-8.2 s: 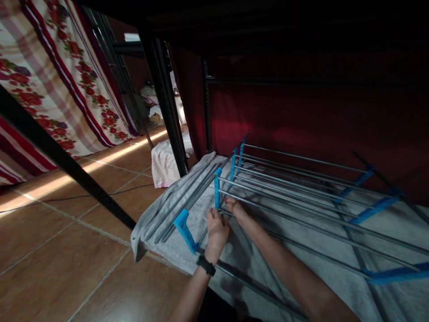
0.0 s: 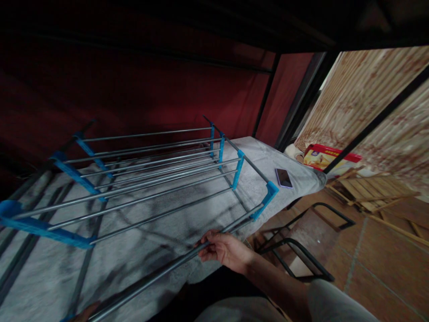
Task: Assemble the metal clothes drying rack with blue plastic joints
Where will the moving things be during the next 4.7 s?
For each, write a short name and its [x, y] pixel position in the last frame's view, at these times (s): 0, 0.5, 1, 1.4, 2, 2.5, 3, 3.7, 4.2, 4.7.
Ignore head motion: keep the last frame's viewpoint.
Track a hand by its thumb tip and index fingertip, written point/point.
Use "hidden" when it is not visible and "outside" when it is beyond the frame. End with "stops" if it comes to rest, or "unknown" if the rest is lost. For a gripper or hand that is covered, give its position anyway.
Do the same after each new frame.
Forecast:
metal drying rack with blue joints: [164, 183] [164, 183] [164, 183] [164, 183] [167, 195] [158, 209] [159, 208] [161, 207] [162, 204] [167, 192]
thin silver metal rod: [198, 250] [196, 250] [176, 267] [182, 261] [185, 258] [179, 265] [186, 256] [185, 258] [190, 258] [194, 251]
right hand: [209, 238]/[204, 243] [212, 236]/[208, 239] [172, 296]/[153, 302] [161, 284]/[139, 287] [167, 280]/[143, 282] [177, 273]/[143, 282] [180, 266]/[146, 275] [182, 266]/[152, 273] [180, 269]/[151, 275] [169, 276]/[150, 271]

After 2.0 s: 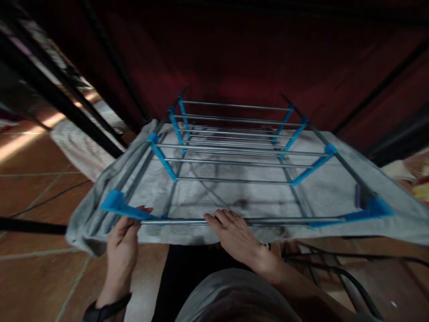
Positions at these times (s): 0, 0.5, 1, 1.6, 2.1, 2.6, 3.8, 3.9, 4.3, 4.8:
metal drying rack with blue joints: [236, 163] [228, 172] [228, 171] [229, 171] [231, 169] [231, 160] [231, 170] stops
right hand: [221, 228]/[206, 219] [228, 228]/[205, 219] [231, 224]/[208, 216] [230, 225]/[209, 216] [228, 225]/[209, 218] [221, 226]/[210, 215] [232, 223]/[210, 214] stops

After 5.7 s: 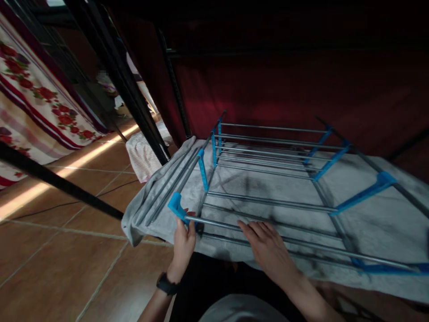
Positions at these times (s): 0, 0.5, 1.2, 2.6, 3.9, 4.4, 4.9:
metal drying rack with blue joints: [265, 185] [257, 180] [256, 179] [264, 183] [263, 182] [262, 176] [260, 175]
left hand: [192, 220]/[189, 212] [194, 232]/[191, 229] [195, 224]/[192, 225] stops
right hand: [255, 237]/[237, 223] [278, 265]/[265, 249] [265, 245]/[259, 240] [268, 248]/[262, 243] [264, 245]/[258, 242] [264, 246]/[261, 240] [276, 246]/[271, 238]

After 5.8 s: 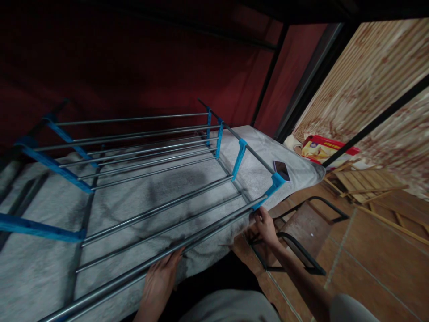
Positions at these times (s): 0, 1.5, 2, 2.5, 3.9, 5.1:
metal drying rack with blue joints: [164, 182] [159, 188] [163, 190] [160, 189] stops
left hand: [176, 260]/[184, 246] [170, 267]/[184, 249] [169, 277]/[177, 259] [163, 281]/[169, 266] outside outside

